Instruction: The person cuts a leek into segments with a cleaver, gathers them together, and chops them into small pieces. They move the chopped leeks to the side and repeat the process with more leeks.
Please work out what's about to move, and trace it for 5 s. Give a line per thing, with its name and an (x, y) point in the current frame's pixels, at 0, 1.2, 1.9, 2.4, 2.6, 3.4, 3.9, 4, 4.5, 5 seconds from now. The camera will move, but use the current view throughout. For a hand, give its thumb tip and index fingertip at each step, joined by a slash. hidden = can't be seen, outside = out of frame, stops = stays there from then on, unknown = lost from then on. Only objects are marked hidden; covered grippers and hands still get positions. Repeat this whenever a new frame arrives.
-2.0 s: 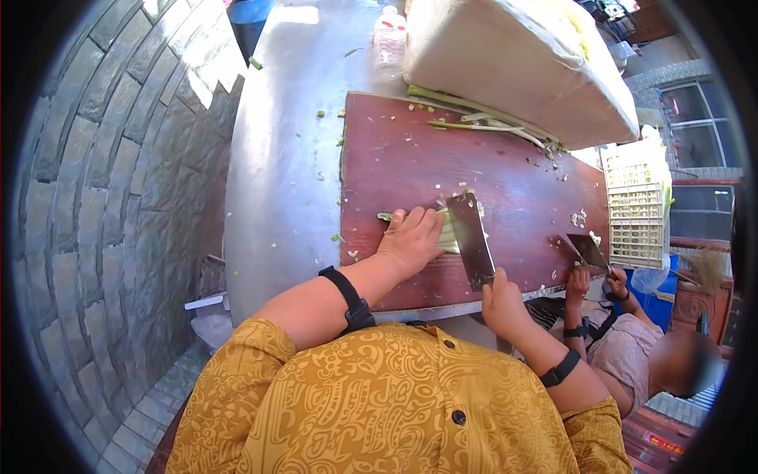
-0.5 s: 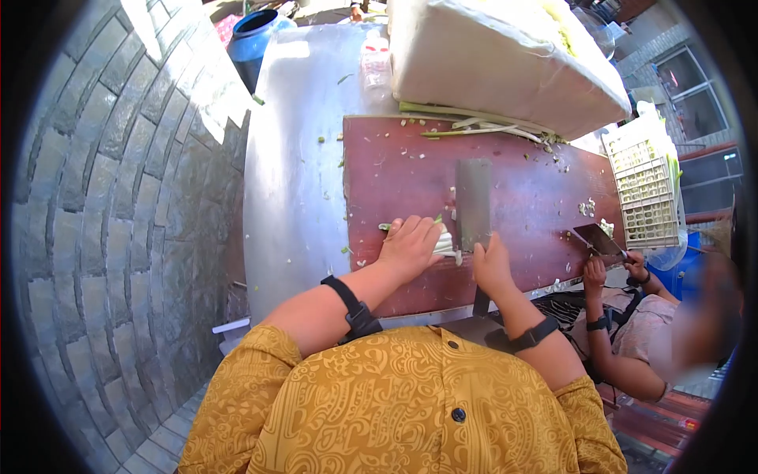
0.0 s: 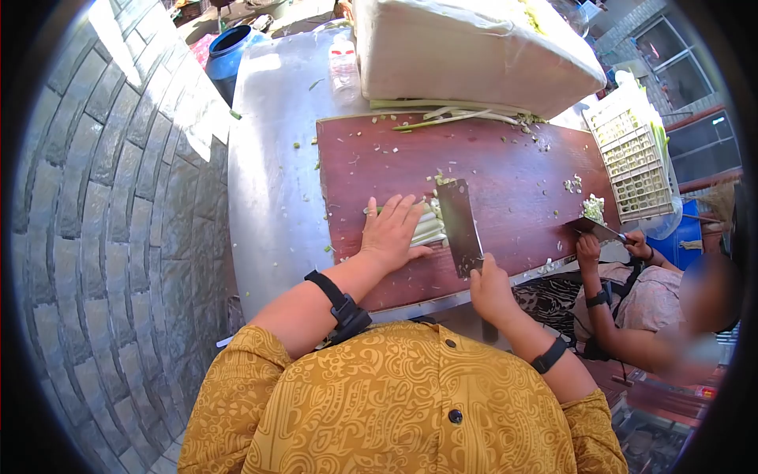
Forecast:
steel cleaver: (459, 229) (449, 220) (433, 206) (455, 208) (450, 229) (450, 196) (458, 226) (450, 229) (444, 232) (438, 205)
left hand: (424, 248)/(419, 205) (418, 244)/(420, 222) (414, 239)/(422, 227) (420, 242)/(418, 223) (418, 242)/(419, 228) (422, 250)/(421, 225) (416, 242)/(411, 215) (416, 242)/(414, 219) (415, 242)/(412, 226) (414, 241)/(413, 228)
right hand: (472, 272)/(481, 265) (469, 265)/(478, 257) (453, 249)/(462, 239) (471, 251)/(478, 242) (471, 273)/(481, 264) (458, 235)/(463, 228) (472, 270)/(477, 264) (468, 274)/(476, 266) (467, 275)/(476, 268) (449, 250)/(458, 241)

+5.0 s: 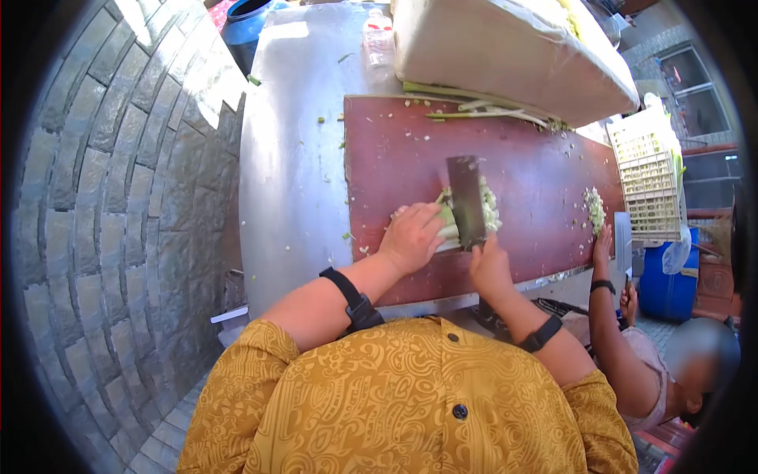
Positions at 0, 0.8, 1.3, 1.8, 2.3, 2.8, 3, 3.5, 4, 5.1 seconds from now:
steel cleaver: (467, 203) (469, 236) (476, 193) (466, 234) (445, 199) (483, 213) (471, 238) (473, 209) (466, 241) (466, 234)
left hand: (441, 239)/(442, 226) (438, 245)/(440, 233) (439, 246)/(440, 232) (437, 248)/(439, 235) (437, 247)/(439, 237) (441, 255)/(446, 238) (437, 254)/(444, 239) (438, 250)/(440, 242) stops
right hand: (473, 251)/(482, 242) (488, 280)/(497, 273) (479, 235)/(487, 226) (484, 282)/(494, 274) (463, 246)/(472, 239) (490, 256)/(499, 249) (480, 283)/(490, 276) (473, 254)/(484, 245) (484, 288)/(494, 282) (484, 282)/(494, 274)

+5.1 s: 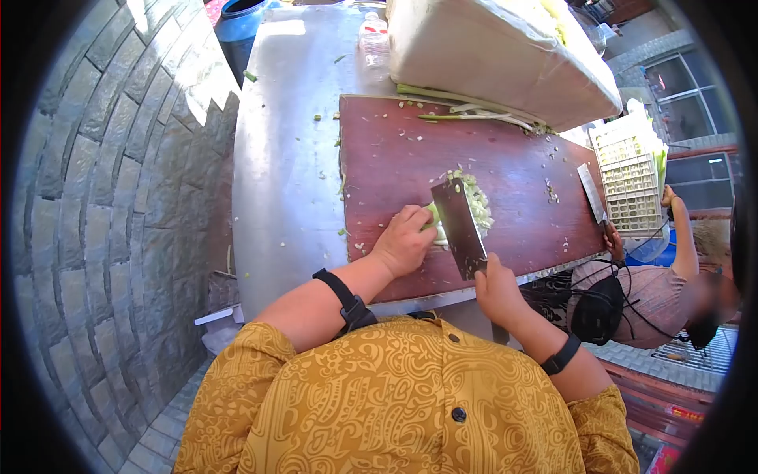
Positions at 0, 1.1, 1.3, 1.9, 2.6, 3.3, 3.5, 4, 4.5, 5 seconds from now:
steel cleaver: (459, 229) (463, 208) (456, 233) (451, 190) (450, 230) (451, 194) (462, 195) (447, 230) (426, 198) (461, 201)
bunch of leek segments: (434, 224) (432, 226) (432, 224) (430, 222) (428, 225) (426, 222) (428, 224) (426, 223) (420, 215) (428, 224)
right hand: (477, 274)/(486, 266) (474, 253)/(482, 245) (474, 278)/(483, 271) (454, 230)/(463, 219) (470, 277)/(480, 269) (455, 233)/(465, 228) (467, 241)/(474, 233) (466, 275)/(476, 267) (444, 244)/(454, 233) (471, 245)/(479, 236)

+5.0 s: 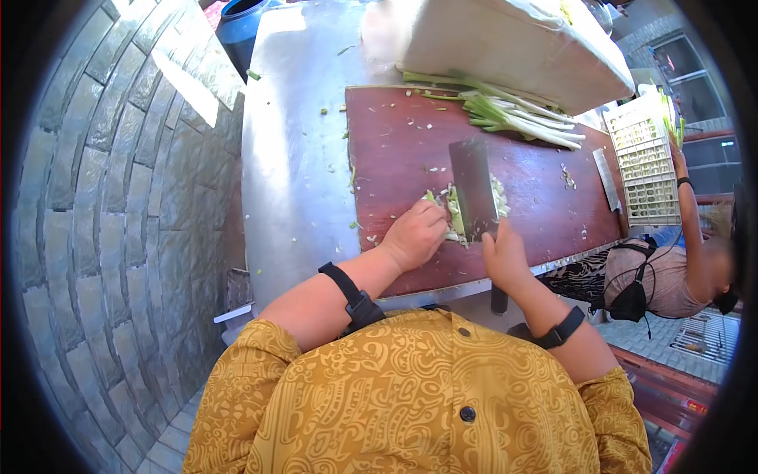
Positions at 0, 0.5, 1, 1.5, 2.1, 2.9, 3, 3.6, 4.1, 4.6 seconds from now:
steel cleaver: (474, 190) (447, 198) (464, 211) (458, 225) (431, 187) (459, 217) (454, 217) (447, 214) (437, 206) (441, 176)
bunch of leek segments: (441, 214) (436, 209) (439, 213) (435, 211) (428, 205) (433, 221) (432, 220) (431, 214) (426, 211) (433, 221)
left hand: (442, 234)/(443, 229) (443, 236)/(443, 232) (439, 234)/(443, 227) (437, 233)/(439, 228) (435, 237)/(436, 232) (430, 243)/(431, 223) (432, 239)/(433, 222) (432, 231)/(433, 224) (429, 231)/(433, 224) (425, 231)/(431, 224)
right hand: (485, 235)/(494, 225) (466, 244)/(474, 235) (484, 260)/(493, 250) (483, 269)/(492, 262) (453, 236)/(462, 224) (478, 268)/(488, 257) (476, 268)/(485, 255) (473, 261)/(480, 255) (465, 250)/(471, 241) (456, 220)/(466, 212)

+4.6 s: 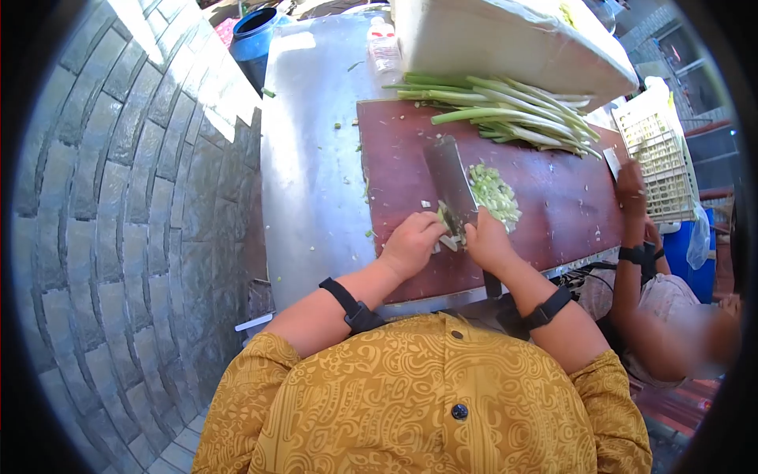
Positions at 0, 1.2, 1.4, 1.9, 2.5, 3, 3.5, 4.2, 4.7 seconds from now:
steel cleaver: (451, 184) (481, 233) (485, 233) (478, 238) (465, 237) (465, 200) (454, 230) (453, 212) (436, 213)
left hand: (437, 237)/(442, 230) (445, 253)/(451, 223) (450, 255)/(453, 239) (440, 244)/(444, 227) (436, 237)/(438, 230) (435, 239)/(437, 231) stops
right hand: (467, 226)/(476, 217) (498, 280)/(505, 269) (502, 278)/(509, 269) (496, 284)/(505, 276) (491, 281)/(498, 274) (475, 244)/(484, 233) (484, 275)/(488, 266) (475, 259)/(483, 248) (466, 259)/(469, 249)

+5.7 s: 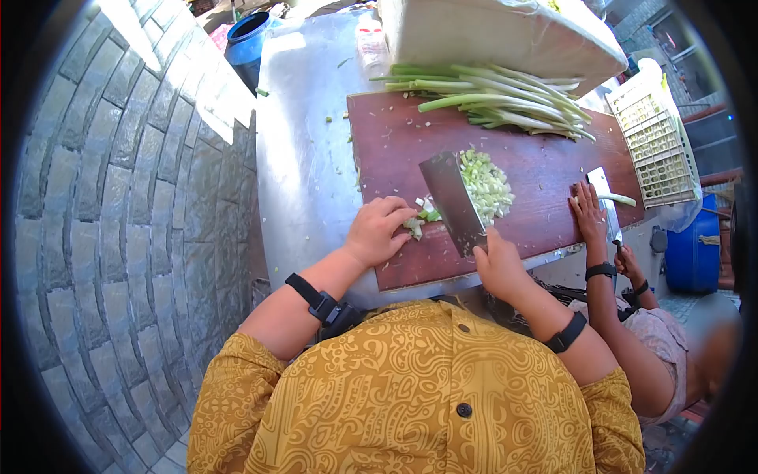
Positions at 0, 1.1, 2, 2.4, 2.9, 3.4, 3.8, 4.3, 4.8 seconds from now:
steel cleaver: (454, 204) (476, 213) (441, 219) (426, 202) (495, 188) (543, 218) (534, 204) (511, 185) (517, 188)
bunch of leek segments: (418, 218) (434, 212) (429, 224) (430, 226) hidden hidden hidden hidden hidden
left hand: (406, 236)/(414, 215) (425, 221)/(431, 202) (424, 225)/(425, 218) (425, 226)/(427, 220) (426, 262)/(438, 217) (400, 271)/(370, 204) (455, 243)/(427, 184) (492, 214)/(481, 171) (504, 159)/(494, 132)
right hand: (476, 250)/(483, 238) (495, 259)/(502, 251) (471, 266)/(476, 258) (459, 252)/(463, 240) (499, 236)/(501, 227) (544, 254)/(543, 249) (543, 238)/(547, 229) (525, 218)/(530, 196) (527, 222)/(530, 199)

